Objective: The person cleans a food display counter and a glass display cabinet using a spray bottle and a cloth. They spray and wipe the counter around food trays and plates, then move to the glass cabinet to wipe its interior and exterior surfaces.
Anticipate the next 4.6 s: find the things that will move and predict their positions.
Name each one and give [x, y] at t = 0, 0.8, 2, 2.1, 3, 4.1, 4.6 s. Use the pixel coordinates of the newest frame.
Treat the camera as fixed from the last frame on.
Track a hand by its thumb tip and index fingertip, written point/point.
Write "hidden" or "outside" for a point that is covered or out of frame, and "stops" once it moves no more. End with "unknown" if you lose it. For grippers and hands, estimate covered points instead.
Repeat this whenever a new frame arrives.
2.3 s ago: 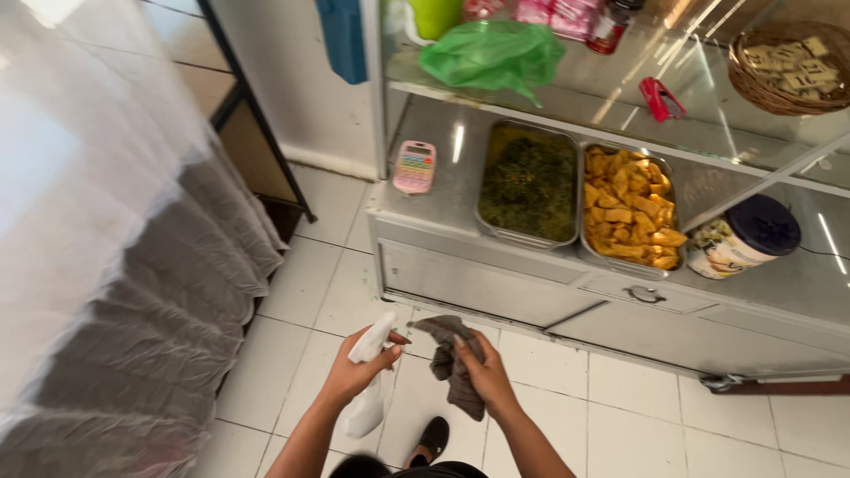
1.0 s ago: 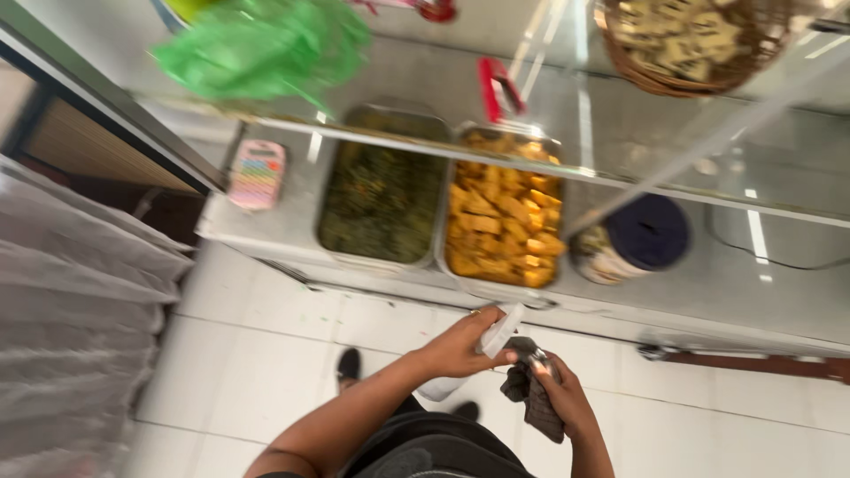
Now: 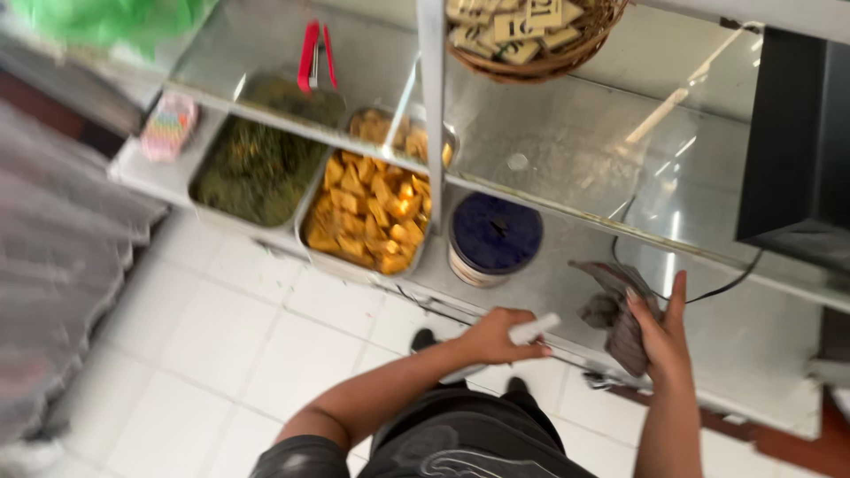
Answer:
white spray bottle: [511, 340] [551, 375] [490, 426] [489, 412] [467, 395] [491, 428] [490, 334]
grey cleaning cloth: [619, 313] [712, 300] [580, 217] [553, 252] [526, 178] [621, 249] [581, 262]
thin black cable: [704, 295] [789, 306] [706, 316] stops
left hand: [546, 353]/[536, 342] [584, 361]/[569, 368] [513, 408]/[505, 417] [515, 395]/[507, 404] [489, 383]/[484, 394] [510, 376]/[496, 365] [511, 288]/[438, 259]
right hand: [632, 294]/[681, 276] [715, 288]/[732, 276] [550, 222]/[561, 194] [530, 271]/[533, 243] [502, 201]/[497, 170] [596, 261]/[606, 235] [563, 284]/[570, 256]

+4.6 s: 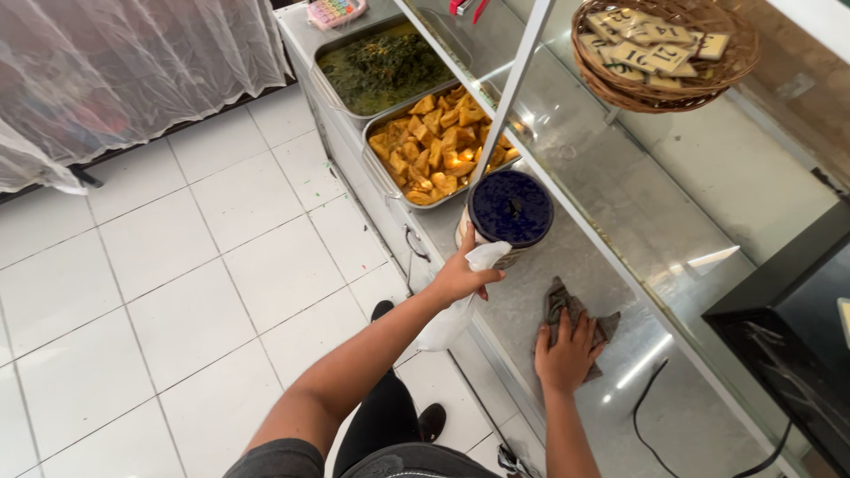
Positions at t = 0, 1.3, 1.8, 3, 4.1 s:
white spray bottle: [457, 303] [364, 357] [405, 366] [434, 389] [461, 357]
grey cleaning cloth: [571, 316] [476, 248] [549, 316] [560, 354] [627, 433]
round tub with dark blue lid: [506, 216] [541, 193] stops
left hand: [500, 275]/[460, 221] [397, 323]/[395, 293] [436, 344]/[447, 321] [477, 375]/[488, 358] [511, 375]/[527, 369]
right hand: [544, 322]/[566, 306] [452, 251]/[473, 231] [526, 329]/[543, 307] [545, 354]/[560, 343] [607, 407]/[636, 412]

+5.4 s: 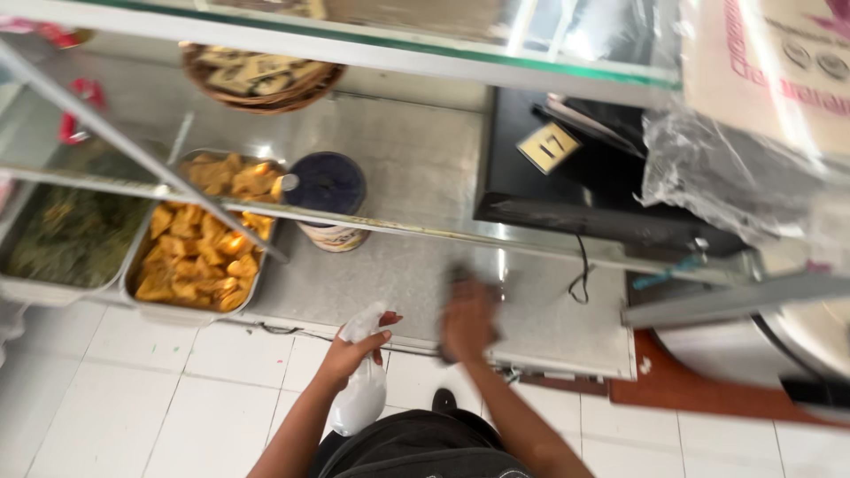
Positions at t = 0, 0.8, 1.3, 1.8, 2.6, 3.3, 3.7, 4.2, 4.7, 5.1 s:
white spray bottle: [360, 377] [318, 470] outside outside outside outside outside outside outside outside
grey cleaning cloth: [467, 303] [438, 286] [305, 292] [196, 364] outside outside outside outside outside outside
left hand: [386, 335]/[392, 316] [315, 412]/[313, 390] [218, 440]/[222, 418] [65, 466]/[76, 440] outside outside outside outside outside outside
right hand: [447, 311]/[458, 285] [417, 301]/[425, 270] [296, 334]/[288, 301] [217, 356]/[197, 346] outside outside outside outside outside outside

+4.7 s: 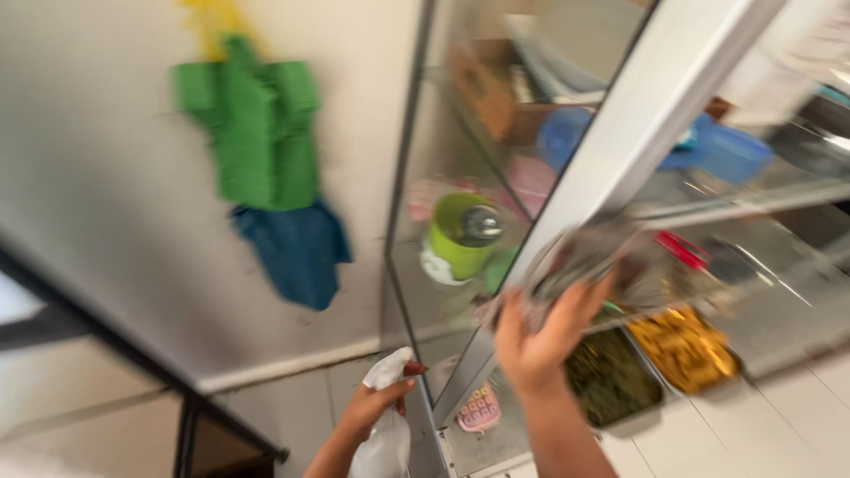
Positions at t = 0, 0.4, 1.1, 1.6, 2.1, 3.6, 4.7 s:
white spray bottle: [385, 422] [368, 395] [359, 384] [372, 378] [373, 345] [378, 378] [372, 416]
grey cleaning cloth: [579, 268] [506, 372] [577, 346] [683, 233] [661, 185] [554, 323] [478, 382]
left hand: [409, 384]/[414, 363] [402, 368]/[415, 360] [390, 363]/[403, 361] [396, 359]/[408, 355] [390, 352]/[399, 333] [401, 366]/[410, 360] [403, 377]/[413, 369]
right hand: [514, 293]/[584, 277] [483, 368]/[531, 370] [533, 338]/[613, 346] [593, 266]/[704, 250] [576, 191]/[708, 139] [495, 321]/[561, 311] [468, 379]/[508, 358]

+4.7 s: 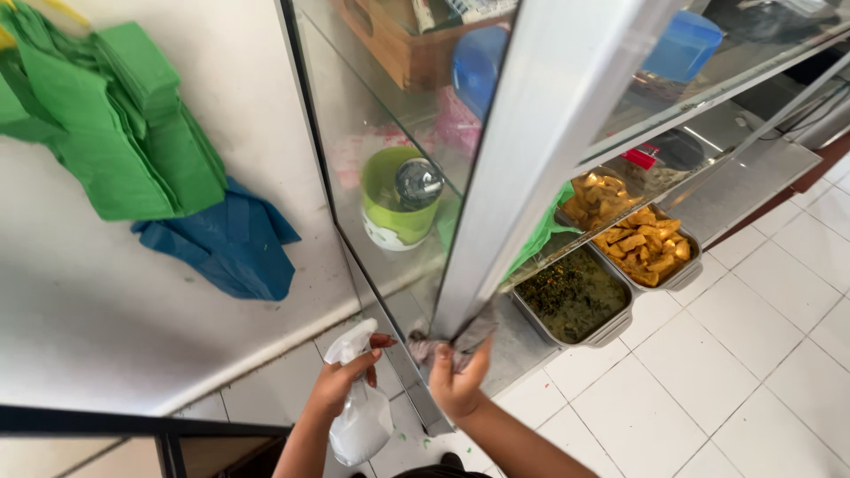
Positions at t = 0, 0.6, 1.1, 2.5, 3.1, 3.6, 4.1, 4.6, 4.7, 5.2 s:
white spray bottle: [357, 398] [377, 430] [479, 401] [524, 354] [521, 248] [565, 283] [630, 411] [599, 438] [599, 412] [597, 218]
grey cleaning cloth: [452, 344] [565, 281] [556, 183] [551, 84] [561, 128] [556, 154] [489, 236] [450, 260] [461, 249] [580, 155]
green plastic bag with food: [538, 228] [538, 228] [538, 228] [538, 228] [484, 221] [563, 191] [652, 364] [607, 358] [613, 335] [633, 177]
left hand: [378, 352]/[387, 339] [398, 399]/[400, 376] [507, 410]/[506, 391] [549, 339]/[525, 320] [541, 229]/[519, 218] [569, 235]/[539, 212] [616, 370]/[589, 348] [581, 404]/[565, 388] [582, 376]/[567, 359] [606, 181]/[593, 161]
right hand: [440, 344]/[476, 311] [602, 292]/[607, 280] [545, 203]/[540, 187] [535, 101]/[538, 81] [545, 141]/[542, 119] [546, 170]/[538, 146] [485, 246]/[462, 224] [457, 281]/[433, 259] [466, 266]/[442, 245] [559, 169]/[554, 150]

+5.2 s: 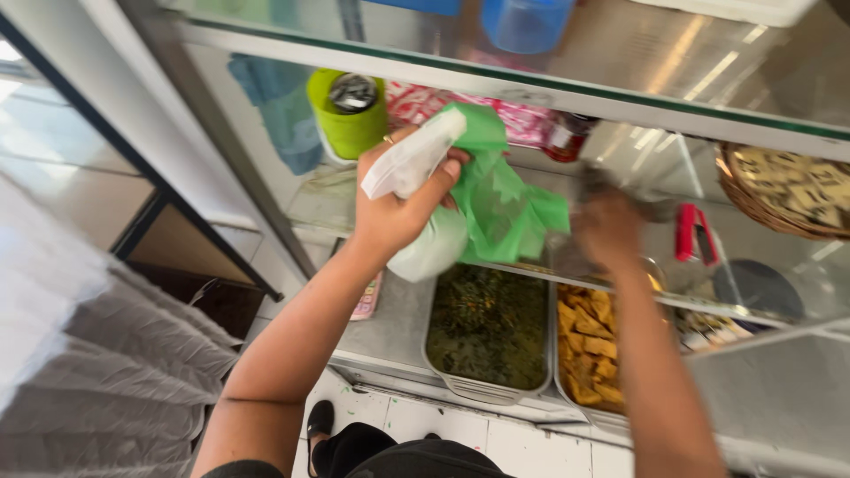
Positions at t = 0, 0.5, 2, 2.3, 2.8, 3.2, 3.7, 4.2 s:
white spray bottle: [421, 199] [435, 158] [372, 298] [383, 325] [393, 351] [349, 394] [390, 396] [462, 430]
grey cleaning cloth: [608, 215] [605, 206] [592, 214] [503, 235] [608, 274] [612, 289] [733, 323] [709, 274]
green plastic bag with food: [502, 193] [497, 127] [448, 166] stops
red stapler: [693, 234] [693, 234] [693, 234] [693, 234] [693, 234] [693, 234] [693, 234] [663, 221]
left hand: [452, 166]/[456, 140] [458, 111]/[458, 105] [390, 265]/[391, 241] [400, 298]/[399, 274] [419, 323]/[423, 304] [374, 360]/[379, 343] [401, 355]/[392, 324] [463, 386]/[443, 358]
right hand: [572, 213]/[584, 193] [583, 197]/[597, 176] [561, 213]/[574, 195] [476, 236]/[489, 218] [593, 265]/[601, 257] [609, 280]/[619, 270] [707, 292]/[718, 252] [655, 241]/[651, 203]

